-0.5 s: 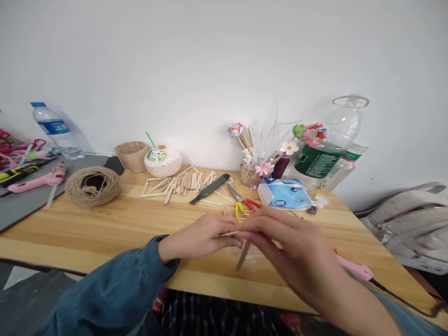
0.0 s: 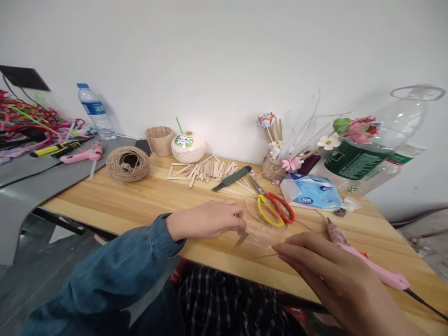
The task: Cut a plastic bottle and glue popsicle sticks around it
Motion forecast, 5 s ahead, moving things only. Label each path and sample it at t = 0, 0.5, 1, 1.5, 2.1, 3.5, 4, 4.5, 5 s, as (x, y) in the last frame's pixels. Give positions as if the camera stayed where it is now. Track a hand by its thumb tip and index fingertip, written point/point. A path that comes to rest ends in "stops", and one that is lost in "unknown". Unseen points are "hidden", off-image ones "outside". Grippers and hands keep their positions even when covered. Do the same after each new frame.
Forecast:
cut clear plastic bottle section: (258, 233) (249, 235) stops
wooden popsicle stick: (267, 255) (245, 249) (241, 246) (241, 244) (240, 243) (238, 243) (238, 244) (240, 242) (242, 239)
left hand: (237, 225)/(241, 234) (227, 234)/(242, 229) (222, 233)/(239, 236) (235, 237)/(240, 237) (238, 233)/(240, 234) (234, 228)/(239, 236) (240, 236)/(241, 235) stops
right hand: (290, 257)/(273, 254) (259, 248)/(252, 251) (255, 249)/(247, 250) (252, 244)/(247, 243) (250, 240)/(247, 243) (246, 235)/(247, 237) (248, 235)/(248, 235) (247, 235)/(250, 244) (244, 239)/(247, 244)

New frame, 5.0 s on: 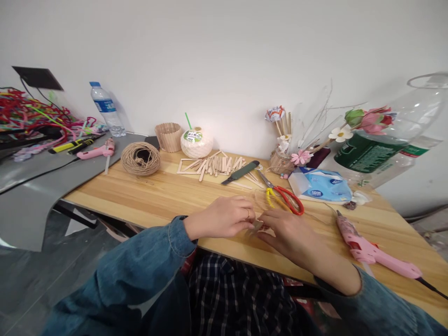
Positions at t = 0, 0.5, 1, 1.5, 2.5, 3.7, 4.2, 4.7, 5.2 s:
cut clear plastic bottle section: (260, 225) (278, 215) (284, 227) (282, 230) (285, 237) (286, 234) (289, 237) (288, 262) (286, 290)
wooden popsicle stick: (255, 229) (278, 210) (282, 218) (284, 222) (293, 234) (281, 228) (284, 230) (287, 265) (274, 285)
left hand: (255, 225)/(251, 225) (262, 231)/(261, 208) (259, 235)/(263, 216) (258, 237)/(263, 220) (261, 244)/(266, 232) (262, 236)/(263, 230) (263, 237)/(264, 232) (265, 241)/(271, 223) (281, 269)/(256, 264)
right hand: (258, 229)/(260, 233) (274, 211)/(273, 212) (278, 223)/(268, 215) (275, 229)/(268, 217) (271, 249)/(263, 231) (287, 225)/(286, 240) (289, 228)/(289, 243) (293, 252)/(289, 269) (273, 269)/(283, 286)

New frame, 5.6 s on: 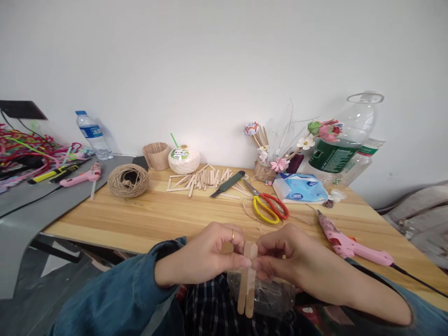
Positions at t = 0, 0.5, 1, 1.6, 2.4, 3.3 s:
cut clear plastic bottle section: (261, 285) (246, 211) (251, 215) (243, 232) (240, 227) (237, 225)
wooden popsicle stick: (251, 280) (233, 226) (238, 230) (236, 233) stops
left hand: (256, 263)/(238, 267) (224, 212)/(225, 213) (234, 222)/(239, 221) (234, 237)/(233, 241) (231, 237)/(231, 238) (229, 231)/(224, 237)
right hand: (250, 263)/(261, 282) (281, 226)/(285, 194) (265, 242)/(279, 203) (242, 233)/(240, 232) (237, 230)/(241, 236) (232, 231)/(241, 238)

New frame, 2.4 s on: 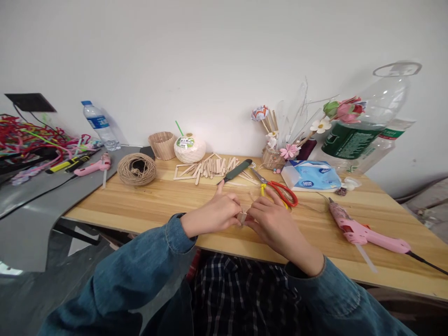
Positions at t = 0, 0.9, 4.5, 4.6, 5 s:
pink hot glue gun: (360, 233) (360, 233) hidden hidden outside
cut clear plastic bottle section: (249, 213) (246, 211) (259, 215) stops
wooden popsicle stick: (243, 218) (241, 219) (257, 230) stops
wooden popsicle stick: hidden hidden (325, 245) (332, 247) (341, 254)
left hand: (239, 223)/(239, 225) (237, 218)/(233, 223) (351, 258)/(321, 250) (359, 260)/(326, 250) (361, 260)/(351, 260)

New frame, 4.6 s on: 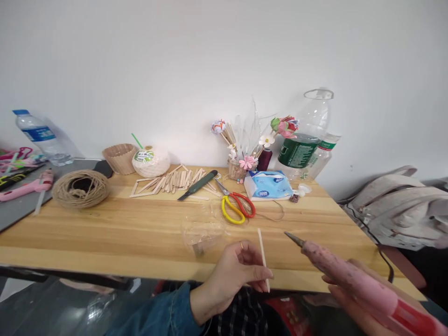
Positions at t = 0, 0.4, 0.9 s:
wooden popsicle stick: (264, 260) (272, 267) (273, 269)
left hand: (280, 273)/(262, 264) (283, 273)/(283, 271) (283, 275)/(284, 273)

